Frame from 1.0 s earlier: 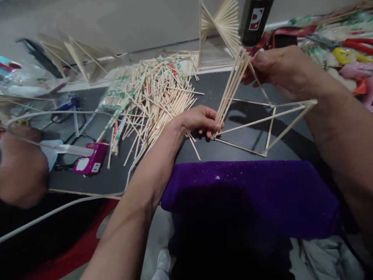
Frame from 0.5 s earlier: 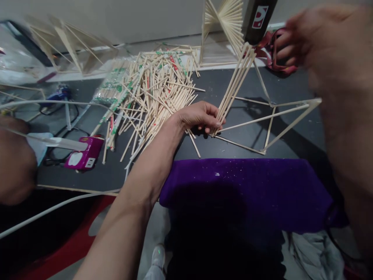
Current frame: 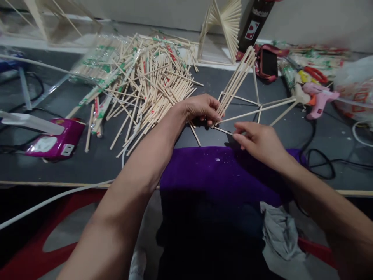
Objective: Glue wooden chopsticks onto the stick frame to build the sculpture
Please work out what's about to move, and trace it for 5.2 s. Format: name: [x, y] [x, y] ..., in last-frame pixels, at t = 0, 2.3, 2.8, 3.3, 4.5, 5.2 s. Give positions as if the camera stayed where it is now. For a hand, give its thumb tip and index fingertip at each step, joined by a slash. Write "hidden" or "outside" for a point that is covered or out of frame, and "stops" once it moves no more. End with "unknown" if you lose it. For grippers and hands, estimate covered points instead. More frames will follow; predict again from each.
wooden chopstick frame sculpture: [252, 105] [247, 107] [245, 108] [245, 109] [247, 108] [249, 107]
right hand: [236, 136]/[231, 132] [253, 49]/[243, 66] unknown

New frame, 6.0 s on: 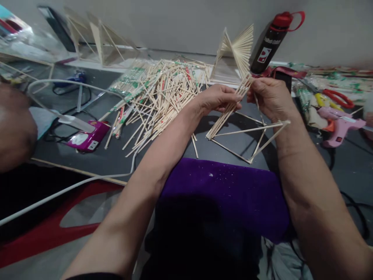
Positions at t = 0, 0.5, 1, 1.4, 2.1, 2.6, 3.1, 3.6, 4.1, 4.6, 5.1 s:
wooden chopstick frame sculpture: [245, 126] [241, 127] [241, 125] [240, 125] [239, 123] [235, 120] [236, 119] [236, 120] [239, 123] stops
pink hot glue gun: [342, 124] [342, 124] [342, 124] [342, 124] [342, 124] [342, 124] [346, 120] [347, 110] [305, 80] [299, 84] [299, 84]
right hand: [247, 81]/[249, 89] [245, 83]/[246, 90] [243, 77]/[245, 91] [243, 79]/[246, 91] [251, 70]/[246, 89] [290, 64]/[284, 74] [333, 126]/[346, 131] [328, 128]/[344, 122] [293, 93]/[290, 94] [286, 101]/[283, 101] [285, 104]/[284, 102]

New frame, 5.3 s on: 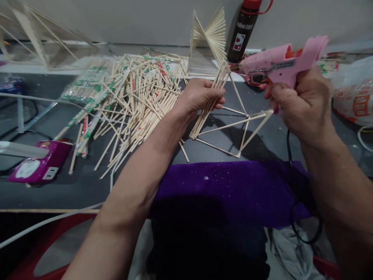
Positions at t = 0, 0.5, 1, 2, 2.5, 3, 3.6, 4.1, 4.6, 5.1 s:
pink hot glue gun: [286, 65] [280, 67] [278, 67] [283, 65] [283, 66] [284, 72] [350, 73] [318, 97] [316, 102] [316, 102]
right hand: [271, 87]/[271, 89] [270, 91]/[268, 87] [269, 91]/[268, 89] [268, 84]/[270, 88] [268, 84]/[270, 87] [271, 90]/[268, 96] [347, 81]/[343, 85] [313, 98]/[315, 102] [283, 87]/[276, 89] [226, 77]/[229, 77]

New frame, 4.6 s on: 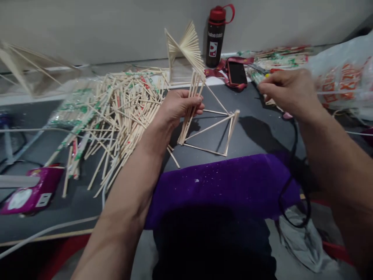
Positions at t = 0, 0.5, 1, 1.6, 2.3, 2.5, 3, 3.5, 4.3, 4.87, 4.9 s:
right hand: [255, 87]/[251, 89] [202, 85]/[206, 85] [199, 84]/[203, 88] [196, 81]/[203, 89] [197, 82]/[203, 90] [200, 84]/[203, 90] [197, 80]/[204, 90] [197, 82]/[203, 90] [198, 77]/[207, 91] [197, 74]/[208, 91] [197, 74]/[208, 91]

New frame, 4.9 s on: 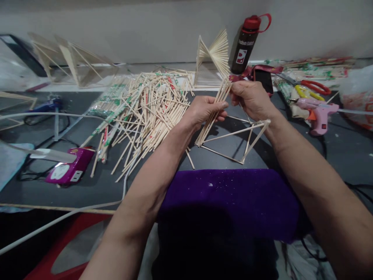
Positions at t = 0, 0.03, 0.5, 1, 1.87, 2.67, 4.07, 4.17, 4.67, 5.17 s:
wooden chopstick frame sculpture: [231, 126] [231, 126] [232, 127] [236, 126] [237, 127] [238, 126] stops
left hand: [234, 102]/[225, 109] [234, 102]/[225, 109] [231, 105]/[226, 111] [210, 138]/[214, 131] [215, 145]/[213, 142] stops
right hand: [226, 79]/[234, 96] [226, 79]/[233, 96] [227, 83]/[232, 95] [235, 86]/[237, 90] [233, 85]/[238, 92] [233, 82]/[241, 94] [233, 82]/[238, 93] [232, 81]/[240, 94] [232, 81]/[241, 94] [233, 82]/[237, 93]

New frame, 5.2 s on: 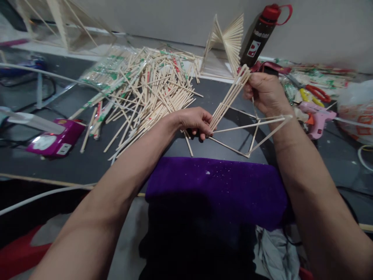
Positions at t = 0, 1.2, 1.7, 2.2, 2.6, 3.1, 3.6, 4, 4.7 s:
left hand: [215, 137]/[214, 133] [214, 131]/[215, 124] [211, 130]/[216, 125] [211, 130]/[214, 124] [212, 131]/[215, 125] [214, 117]/[214, 112] [215, 112]/[213, 108] [214, 111]/[214, 109] [232, 109]/[235, 107]
right hand: [245, 72]/[246, 85] [250, 72]/[247, 80] [251, 73]/[246, 79] [249, 74]/[246, 80] [249, 72]/[246, 80] [243, 89]/[244, 86] [258, 81]/[262, 84] [289, 59]/[293, 67] [275, 120]/[280, 117]

